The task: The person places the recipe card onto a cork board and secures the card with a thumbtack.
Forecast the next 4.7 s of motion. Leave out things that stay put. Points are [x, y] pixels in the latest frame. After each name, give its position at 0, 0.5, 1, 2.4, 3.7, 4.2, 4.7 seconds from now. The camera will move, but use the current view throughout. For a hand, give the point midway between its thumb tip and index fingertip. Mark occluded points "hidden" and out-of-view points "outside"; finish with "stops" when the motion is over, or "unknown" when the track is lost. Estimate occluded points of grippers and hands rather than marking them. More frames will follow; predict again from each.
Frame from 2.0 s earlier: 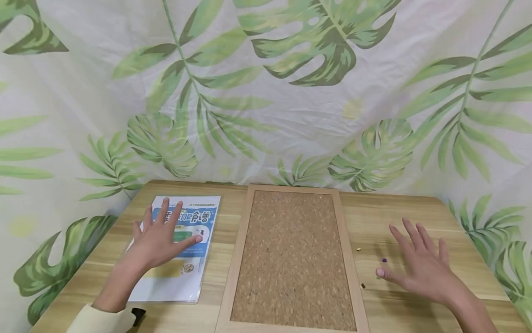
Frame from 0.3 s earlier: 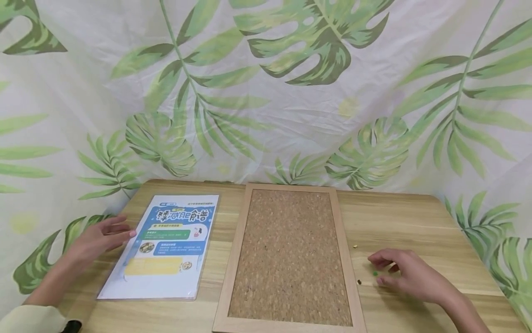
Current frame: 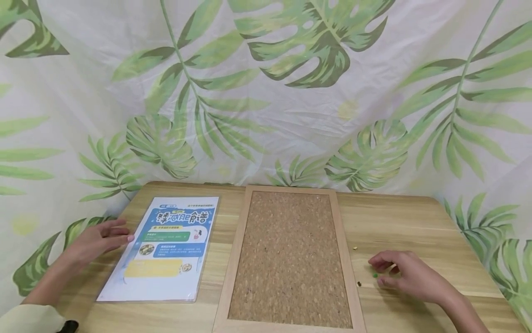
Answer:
laminated recipe card: [165, 246] [165, 246] [165, 247] [172, 246] [178, 240] [192, 228] [225, 229]
left hand: [121, 226] [125, 228] [127, 234] [129, 231] [139, 211] [149, 201] [187, 203]
right hand: [360, 272] [358, 274] [357, 276] [363, 275] [354, 258] [349, 254] [345, 252]

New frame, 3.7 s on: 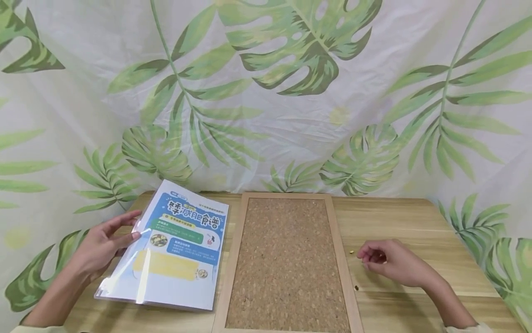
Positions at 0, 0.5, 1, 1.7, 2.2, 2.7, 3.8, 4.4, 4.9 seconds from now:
laminated recipe card: [174, 248] [188, 235] [221, 236] [255, 246] [275, 251] [284, 255] [288, 258] stops
left hand: [135, 220] [146, 210] [183, 211] [214, 221] [231, 230] [240, 237] [241, 247] stops
right hand: [350, 261] [345, 258] [341, 255] [332, 252] [326, 250] [317, 244] [284, 215] [272, 211] [262, 211]

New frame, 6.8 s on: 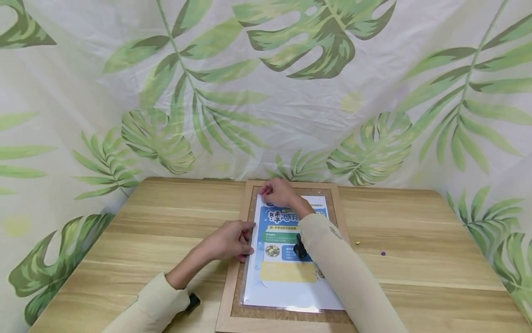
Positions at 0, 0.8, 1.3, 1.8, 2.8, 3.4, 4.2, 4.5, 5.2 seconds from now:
right hand: [252, 196] [250, 193] [251, 193] [276, 195] [332, 222] [346, 229] [362, 242] [364, 243] [368, 249]

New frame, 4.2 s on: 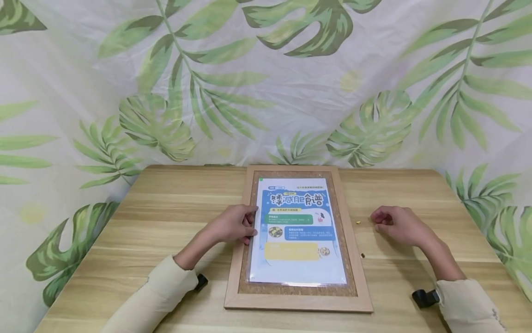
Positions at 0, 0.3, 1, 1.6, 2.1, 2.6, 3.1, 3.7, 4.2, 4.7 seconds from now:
right hand: [362, 224] [364, 224] [368, 230] [368, 231] [366, 231] [357, 222] [350, 215] [341, 206] [331, 200] [323, 196]

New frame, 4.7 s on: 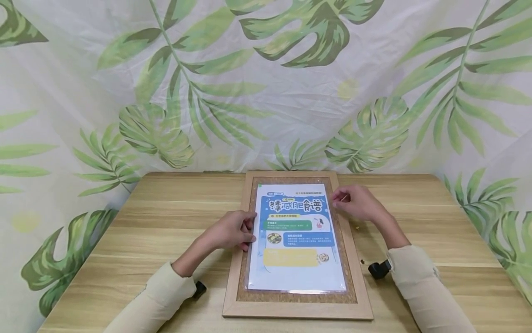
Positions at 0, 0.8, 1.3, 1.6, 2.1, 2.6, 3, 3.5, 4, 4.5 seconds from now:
right hand: [322, 202] [316, 195] [315, 192] [315, 190] [315, 187] [313, 184] [312, 183] [312, 182] [312, 183] [316, 190]

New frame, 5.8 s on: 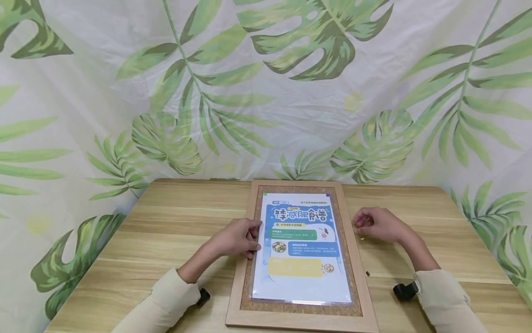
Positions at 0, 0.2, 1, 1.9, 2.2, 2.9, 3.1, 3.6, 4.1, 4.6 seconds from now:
right hand: [343, 228] [347, 231] [351, 245] [349, 245] [351, 248] [338, 257] [334, 258] [320, 258] [308, 261] [306, 261]

